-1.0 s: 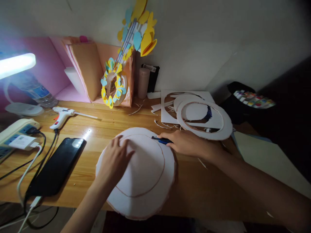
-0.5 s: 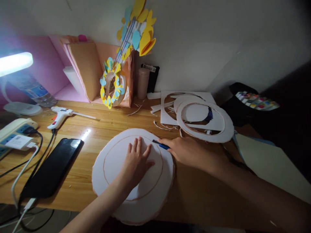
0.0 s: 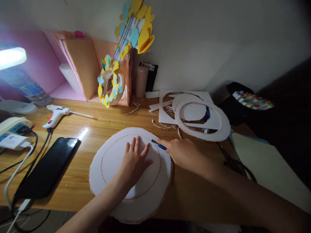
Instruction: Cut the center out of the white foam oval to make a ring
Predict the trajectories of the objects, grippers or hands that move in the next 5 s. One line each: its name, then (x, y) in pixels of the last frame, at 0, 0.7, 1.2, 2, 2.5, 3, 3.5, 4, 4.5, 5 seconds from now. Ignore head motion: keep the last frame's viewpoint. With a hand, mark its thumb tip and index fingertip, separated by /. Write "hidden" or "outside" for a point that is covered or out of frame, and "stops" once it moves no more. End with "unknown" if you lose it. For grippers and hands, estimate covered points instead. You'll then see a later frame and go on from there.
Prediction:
white foam oval with drawn circle: (131, 172) (131, 172) (131, 172) (131, 172) (131, 172) (131, 172) (141, 176) (137, 176) stops
blue and black utility knife: (164, 148) (170, 150) (169, 150) (167, 154) (167, 158) (165, 161) (168, 150) (166, 150) (167, 153) (171, 157)
left hand: (149, 161)/(148, 144) (149, 161)/(149, 144) (149, 160)/(149, 143) (148, 160)/(148, 144) (147, 160)/(148, 144) (147, 159)/(149, 144) (113, 168)/(107, 156) (152, 168)/(154, 148) stops
right hand: (171, 148)/(157, 141) (175, 154)/(162, 143) (175, 152)/(160, 142) (176, 157)/(163, 146) (175, 161)/(164, 150) (176, 169)/(166, 153) (177, 151)/(162, 142) (176, 153)/(161, 141) (179, 156)/(164, 146) (184, 162)/(169, 150)

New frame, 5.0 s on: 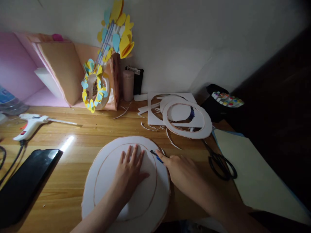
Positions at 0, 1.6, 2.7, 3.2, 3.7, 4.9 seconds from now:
white foam oval with drawn circle: (126, 184) (138, 180) stops
blue and black utility knife: (160, 159) (159, 146) (161, 149) (159, 149) stops
left hand: (143, 173)/(143, 152) (151, 172)/(141, 148) (152, 172)/(142, 146) stops
right hand: (172, 163)/(157, 152) (164, 146)/(153, 138) (170, 152)/(158, 142) (170, 151)/(155, 142) (167, 151)/(153, 141) (168, 153)/(155, 143)

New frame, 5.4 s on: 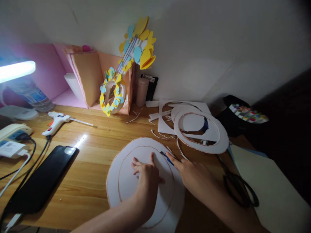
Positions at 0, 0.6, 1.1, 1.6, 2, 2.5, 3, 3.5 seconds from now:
right hand: (181, 167)/(167, 154) (187, 164)/(167, 151) (184, 164)/(164, 152) (182, 164)/(166, 153) (187, 166)/(167, 152) (186, 165)/(167, 152) (185, 168)/(166, 154) (187, 168)/(170, 156)

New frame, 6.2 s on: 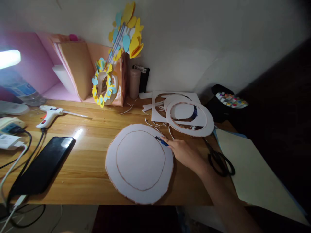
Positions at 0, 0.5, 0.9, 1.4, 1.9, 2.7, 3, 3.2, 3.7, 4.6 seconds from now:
blue and black utility knife: (165, 144) (164, 143) (164, 142) (164, 143) (166, 145) (170, 150) (171, 147) (169, 149) (168, 149) (169, 156)
right hand: (170, 146)/(160, 138) (171, 146)/(160, 137) (170, 145)/(160, 137) (169, 144)/(159, 137) (172, 147)/(162, 139) (180, 153)/(167, 143) (180, 152)/(167, 140) (177, 152)/(166, 142) (176, 153)/(165, 143) (179, 161)/(168, 149)

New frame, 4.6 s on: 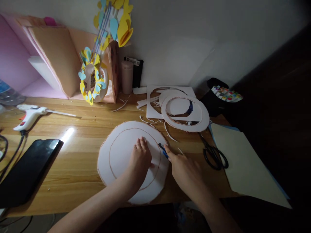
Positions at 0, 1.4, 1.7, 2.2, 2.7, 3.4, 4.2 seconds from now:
white foam oval with drawn circle: (134, 161) (133, 170) (133, 167) stops
blue and black utility knife: (166, 153) (163, 152) (165, 154) (166, 149) (165, 148) (165, 147) (146, 161)
black smartphone: (29, 172) (29, 172) (29, 172) (29, 172) (35, 163) (33, 164) (14, 179)
left hand: (148, 165)/(146, 141) (148, 161)/(140, 144) (147, 161)/(142, 145) (149, 161)/(139, 145) (48, 167)/(18, 156) (52, 164)/(5, 157) (20, 203)/outside
right hand: (175, 159)/(165, 146) (177, 158)/(161, 145) (179, 162)/(163, 149) (178, 154)/(164, 143) (168, 149)/(163, 140) (169, 147)/(165, 140) (25, 177)/(21, 174)

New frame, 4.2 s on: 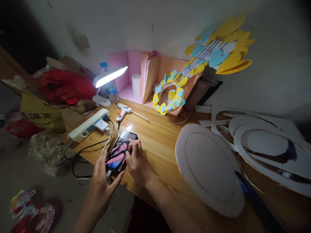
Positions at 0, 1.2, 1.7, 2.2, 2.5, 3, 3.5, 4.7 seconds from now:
white foam oval with drawn circle: (209, 168) (197, 160) (203, 170) (181, 189) (190, 192) stops
blue and black utility knife: (255, 202) (263, 210) (277, 209) (268, 194) (252, 187) (248, 189) (243, 186) (234, 176)
black smartphone: (121, 151) (124, 143) (125, 150) stops
left hand: (121, 170)/(108, 150) (136, 143)/(122, 127) (188, 150)/(173, 140) (158, 192)/(143, 170) (206, 193)/(209, 180) (205, 190)/(208, 173) (205, 193)/(208, 174) (206, 193)/(209, 173)
right hand: (128, 154)/(127, 151) outside/(293, 227) (287, 226)/(290, 214) (283, 212)/(278, 190) (274, 207)/(256, 183) (275, 211)/(252, 186) (272, 207)/(246, 181) (254, 184)/(245, 177)

